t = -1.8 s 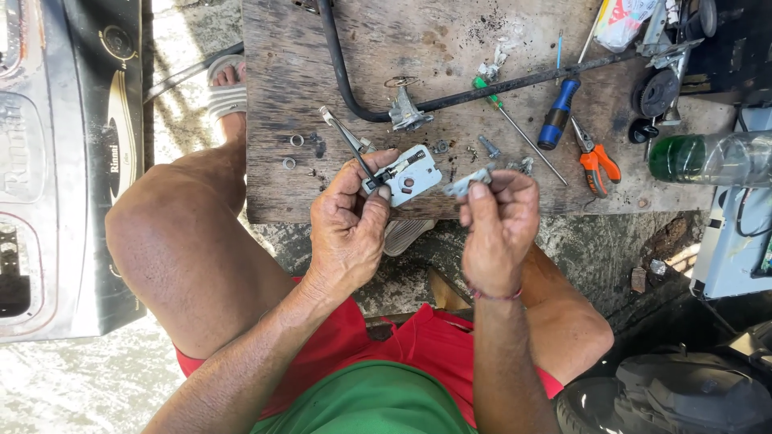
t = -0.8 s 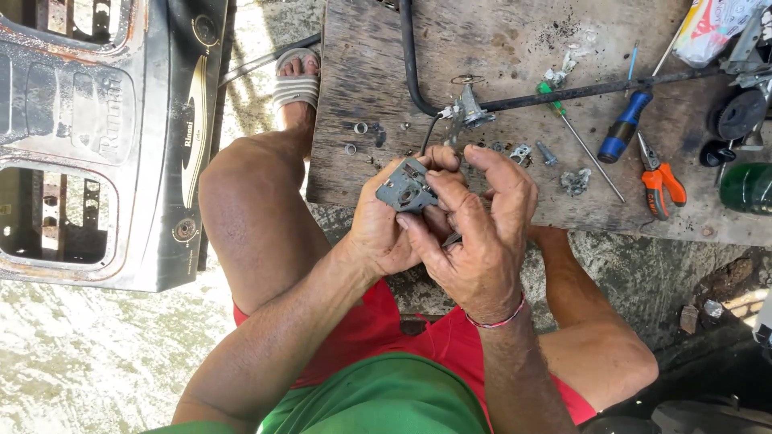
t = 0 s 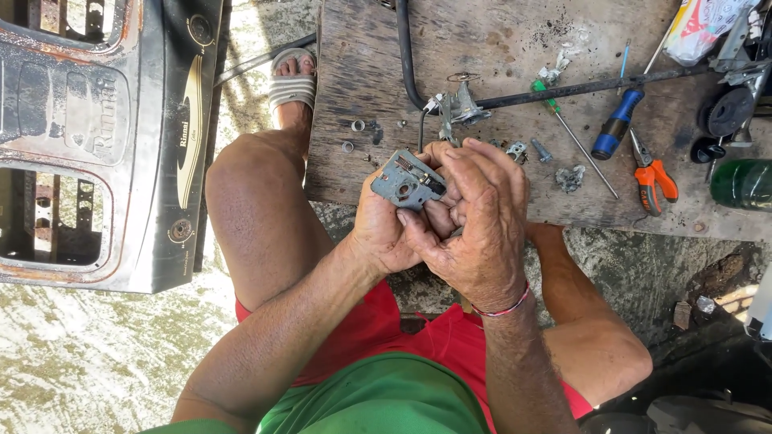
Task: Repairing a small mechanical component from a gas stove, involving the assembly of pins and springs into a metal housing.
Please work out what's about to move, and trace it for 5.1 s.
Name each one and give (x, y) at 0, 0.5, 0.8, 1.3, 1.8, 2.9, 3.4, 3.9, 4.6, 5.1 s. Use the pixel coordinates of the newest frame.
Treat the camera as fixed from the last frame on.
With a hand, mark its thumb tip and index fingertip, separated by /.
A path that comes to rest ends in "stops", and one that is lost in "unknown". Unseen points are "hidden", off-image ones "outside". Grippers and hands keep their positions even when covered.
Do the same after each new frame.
gray metal igniter housing with attached wire: (408, 182) (446, 185) (455, 181) (457, 183) (459, 185) (425, 166) (416, 162) (424, 154) (459, 166) (466, 175)
small perforated metal bracket: (515, 152) (515, 152) (515, 152) (515, 152) (515, 152) (516, 157) (584, 139) (570, 134) stops
short gray metal shaft pin: (542, 151) (542, 151) (542, 151) (542, 151) (542, 151) (542, 151) (542, 151) (542, 149) (457, 175) (462, 184)
left hand: (422, 160)/(448, 160) (418, 146)/(484, 167) (399, 137)/(490, 168) (420, 137)/(498, 165) (423, 144)/(483, 151) (375, 141)/(419, 149) (369, 134)/(414, 142) (391, 138)/(416, 133) (443, 154)/(458, 146) (452, 160)/(469, 150)
right hand: (411, 205)/(453, 156) (444, 210)/(488, 165) (468, 198)/(503, 156) (469, 205)/(518, 149) (484, 214)/(542, 169) (505, 170)/(514, 150) (571, 163)/(577, 145) (540, 164)/(544, 148) (457, 185)/(462, 169) (451, 183)/(470, 167)

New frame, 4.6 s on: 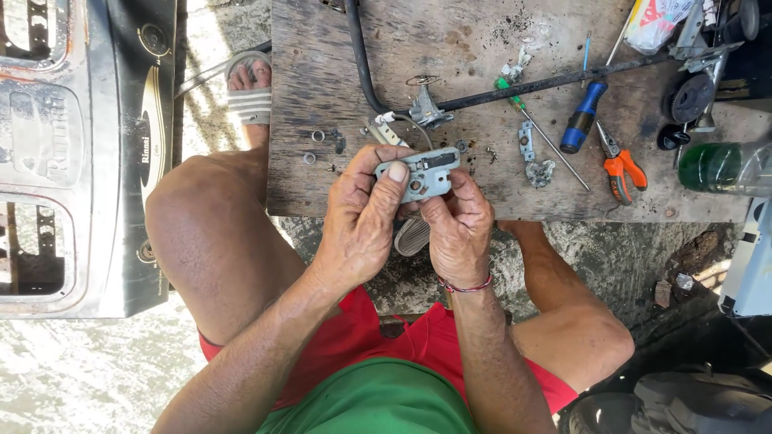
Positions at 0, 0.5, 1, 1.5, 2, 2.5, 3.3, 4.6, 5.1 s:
gray metal igniter housing with attached wire: (421, 175) (429, 184) (432, 187) (435, 185) (433, 175) (447, 173) (475, 201) (471, 224) (469, 215)
short gray metal shaft pin: (417, 186) (423, 193) (428, 197) (432, 193) (436, 186) (455, 187) hidden hidden (453, 197)
left hand: (400, 166)/(417, 156) (409, 173)/(426, 160) (416, 175)/(433, 161) (423, 176)/(431, 158) (420, 171)/(430, 160) (431, 191)/(440, 160) (444, 215)/(460, 200) (438, 237)/(442, 229) (437, 219)/(439, 217)
right hand: (422, 193)/(427, 176) (417, 190)/(435, 173) (424, 195)/(448, 175) (438, 188)/(462, 169) (464, 212)/(476, 190) (455, 204)/(456, 193) (463, 224)/(467, 212) (454, 225)/(452, 213) (464, 228)/(451, 210)

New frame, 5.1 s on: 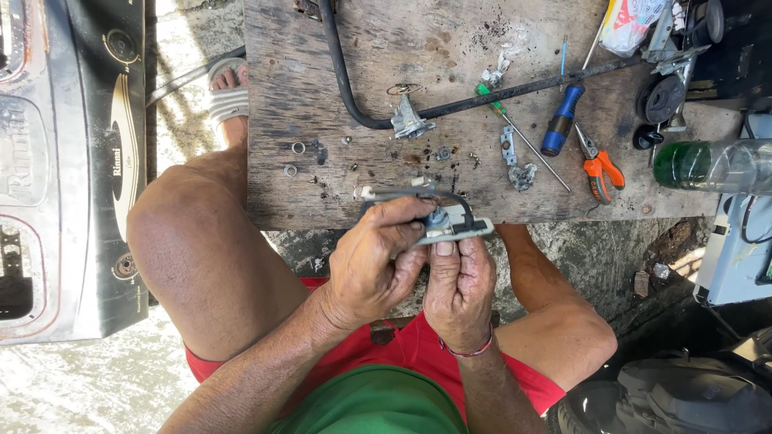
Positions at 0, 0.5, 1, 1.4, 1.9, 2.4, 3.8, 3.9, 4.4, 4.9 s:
gray metal igniter housing with attached wire: (454, 225) (415, 180) (415, 183) (424, 182) (419, 186) (423, 191) (388, 157) (392, 159) (395, 161) (397, 166)
short gray metal shaft pin: (437, 217) (421, 201) (418, 206) (428, 202) (421, 200) (422, 203) (389, 173) (393, 173) (395, 176) (400, 182)
small metal cam washer: (442, 153) (442, 153) (442, 153) (442, 153) (442, 153) (442, 153) (441, 156) (441, 157) (443, 157) (462, 185)
left hand: (421, 231)/(423, 230) (406, 199)/(396, 187) (398, 199)/(388, 189) (411, 193)/(414, 183) (391, 194)/(397, 202) (408, 197)/(412, 206) (370, 168)/(381, 164) (374, 170)/(386, 157) (375, 173)/(387, 156) (381, 177)/(393, 166)
right hand: (449, 238)/(435, 219) (423, 218)/(433, 205) (418, 207)/(420, 196) (430, 207)/(438, 193) (431, 218)/(425, 195) (448, 225)/(440, 193) (444, 165)/(448, 154) (444, 164)/(449, 151) (446, 165)/(453, 154) (464, 184)/(460, 180)

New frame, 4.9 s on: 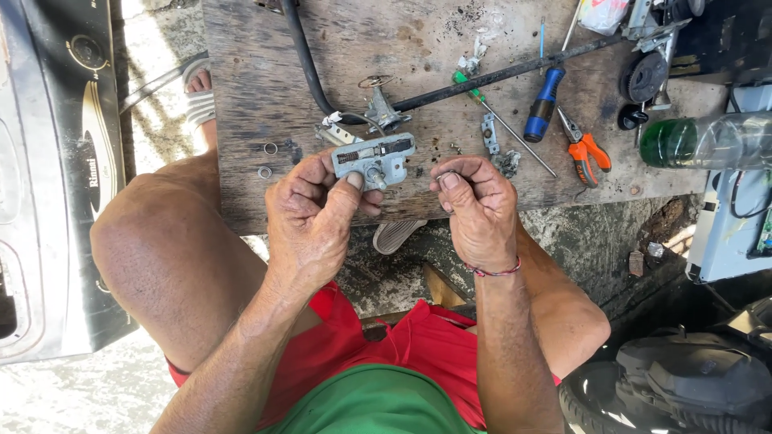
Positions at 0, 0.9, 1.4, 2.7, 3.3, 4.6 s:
gray metal igniter housing with attached wire: (373, 160) (376, 161) (380, 162) (394, 168) (394, 171) (405, 185)
short gray metal shaft pin: (376, 177) (378, 177) (381, 177) (399, 186) (398, 191) (406, 208)
small metal cam washer: (444, 176) (444, 165) (458, 178) (415, 199) (405, 199) (406, 202)
left hand: (356, 173)/(368, 161) (360, 174)/(369, 160) (362, 175)/(372, 163) (368, 183)/(379, 167) (369, 186)/(381, 174) (378, 189)/(395, 175)
right hand: (446, 175)/(442, 172) (481, 166)/(448, 160) (461, 187)/(460, 176) (414, 212)/(424, 190) (405, 207)/(420, 191) (401, 208)/(416, 193)

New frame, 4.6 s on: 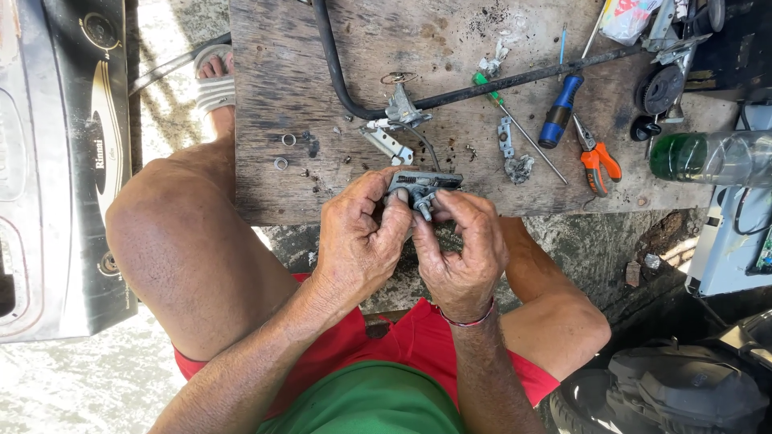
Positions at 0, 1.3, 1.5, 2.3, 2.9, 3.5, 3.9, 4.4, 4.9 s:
short gray metal shaft pin: (423, 209) (423, 204) (426, 205) (432, 209) (443, 210) (444, 209) (442, 209) (446, 206) (441, 203)
left hand: (398, 188)/(414, 175) (395, 190)/(409, 199) (397, 192)/(407, 205) (406, 190)/(422, 189) (415, 197)/(430, 192) (412, 203)/(431, 189) (412, 201)/(427, 201) (417, 204)/(430, 195) (419, 198)/(428, 197)
right hand: (418, 209)/(434, 195) (425, 213)/(438, 194) (425, 215)/(434, 197) (433, 212)/(442, 189) (434, 202)/(447, 197) (435, 197)/(448, 193) stops

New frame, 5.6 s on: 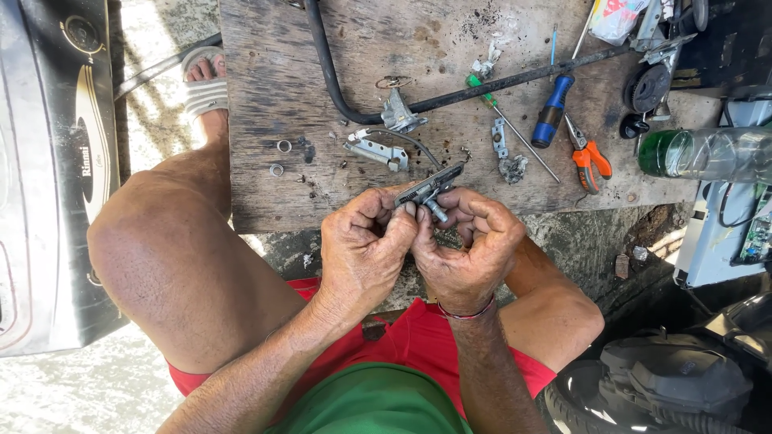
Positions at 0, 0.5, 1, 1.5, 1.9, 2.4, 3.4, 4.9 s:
gray metal igniter housing with attached wire: (428, 187) (423, 181) (401, 161) (411, 168) (417, 173) (423, 175) (433, 186) (425, 182)
short gray metal shaft pin: (437, 210) (430, 205) (410, 183) (420, 189) (425, 193) (430, 197) (439, 210) (432, 207)
small metal cam washer: (431, 199) (444, 213) (464, 169) (446, 203) (437, 201) (432, 199) (432, 201) (425, 196)
left hand: (406, 201)/(418, 207) (393, 201)/(402, 206) (380, 178)/(389, 185) (382, 186)/(392, 186) (387, 191)/(398, 193) (397, 190)/(408, 198) (408, 200)/(417, 202) (401, 193)/(409, 209)
right hand: (425, 200)/(473, 199) (440, 216)/(490, 203) (468, 180)/(464, 162) (452, 205)/(459, 189) (447, 208)/(453, 194) (433, 211)/(445, 195) (432, 205)/(440, 199) (427, 205)/(438, 192)

